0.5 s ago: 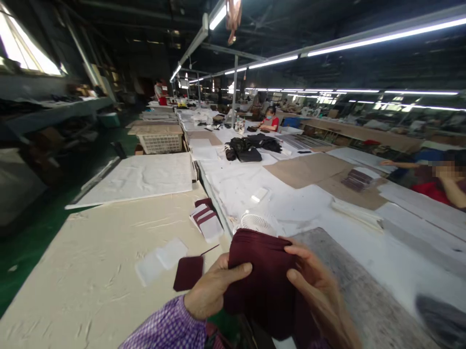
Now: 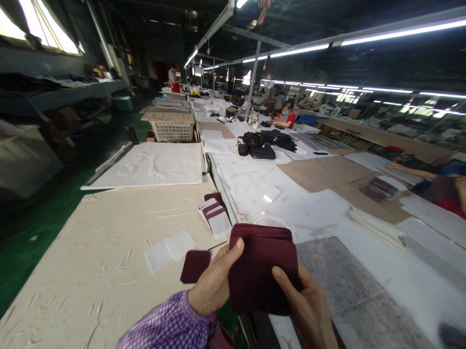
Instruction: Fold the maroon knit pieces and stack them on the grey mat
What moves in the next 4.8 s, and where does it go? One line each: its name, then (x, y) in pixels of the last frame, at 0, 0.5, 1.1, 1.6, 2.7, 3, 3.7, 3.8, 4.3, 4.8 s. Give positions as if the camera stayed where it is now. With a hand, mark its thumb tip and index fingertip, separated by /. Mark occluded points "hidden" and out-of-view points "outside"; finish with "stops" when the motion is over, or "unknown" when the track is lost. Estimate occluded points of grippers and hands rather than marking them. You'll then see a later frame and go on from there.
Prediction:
stack of maroon knit pieces: (263, 269) (255, 267) (249, 270) (242, 276) (238, 275) (236, 266) (241, 265) (241, 265) (241, 269) (242, 265)
left hand: (245, 241)/(256, 238) (231, 229)/(249, 231) (243, 258)/(248, 241) (237, 268)/(246, 247) (236, 267)/(248, 251) (232, 258)/(239, 246) (229, 241)/(239, 237) (220, 230)/(238, 231) (219, 227)/(236, 229) (234, 253)/(239, 236)
right hand: (274, 266)/(270, 252) (266, 262)/(265, 252) (262, 265)/(268, 251) (263, 268)/(269, 252) (258, 268)/(258, 256) (254, 273)/(250, 263) (251, 261)/(251, 253) (250, 261)/(250, 253) (250, 261)/(249, 250) (253, 259)/(252, 249)

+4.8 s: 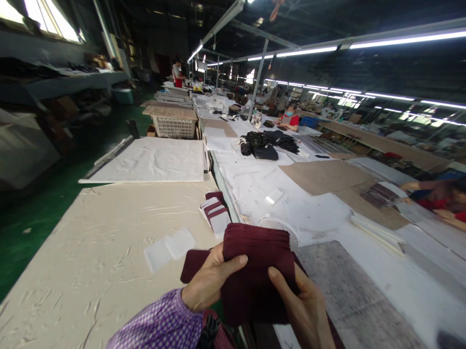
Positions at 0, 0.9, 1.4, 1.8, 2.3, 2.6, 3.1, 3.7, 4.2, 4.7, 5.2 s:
stack of maroon knit pieces: (257, 272) (253, 274) (251, 276) (249, 287) (246, 287) (244, 277) (245, 268) (245, 278) (249, 277) (249, 272) (244, 289)
left hand: (249, 260)/(253, 241) (246, 261)/(251, 245) (245, 262)/(249, 245) (249, 275)/(260, 256) (247, 276)/(260, 261) (241, 265)/(250, 249) (238, 253)/(242, 240) (221, 228)/(239, 230) (220, 234)/(239, 232) (242, 264)/(246, 245) (246, 278)/(259, 258)
right hand: (270, 267)/(265, 255) (263, 269)/(259, 256) (262, 270)/(259, 257) (264, 268)/(266, 254) (261, 266)/(260, 255) (259, 272)/(260, 259) (258, 274)/(253, 250) (256, 269)/(252, 256) (259, 267)/(255, 257) (260, 263)/(256, 253) (256, 263)/(257, 250)

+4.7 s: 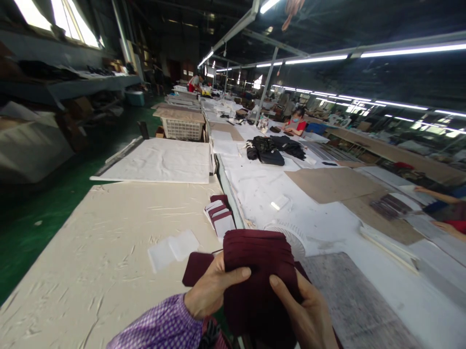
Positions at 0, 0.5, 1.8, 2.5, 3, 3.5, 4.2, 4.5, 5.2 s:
stack of maroon knit pieces: (259, 281) (255, 299) (254, 287) (254, 293) (258, 288) (256, 273) (296, 301) (329, 341) (330, 340)
left hand: (252, 272)/(256, 252) (257, 287)/(270, 267) (229, 233)/(248, 236) (226, 233)/(245, 236) (250, 273)/(252, 248) (251, 259)/(255, 241) (293, 281)/(294, 264) (321, 316)/(320, 289) (322, 321)/(313, 292)
right hand: (271, 273)/(266, 261) (266, 273)/(267, 258) (268, 274)/(264, 262) (268, 279)/(263, 261) (271, 273)/(266, 258) (271, 262)/(276, 251) (317, 287)/(324, 266) (355, 320)/(347, 294) (355, 326)/(345, 332)

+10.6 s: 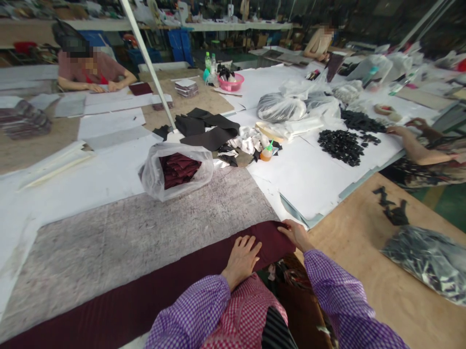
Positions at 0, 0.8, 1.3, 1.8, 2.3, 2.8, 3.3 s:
right hand: (279, 225)/(281, 225) (280, 223)/(282, 224) (284, 224)/(284, 222) (279, 225)/(280, 224) (276, 226)/(277, 223) (274, 229)/(275, 222) (258, 230)/(257, 224)

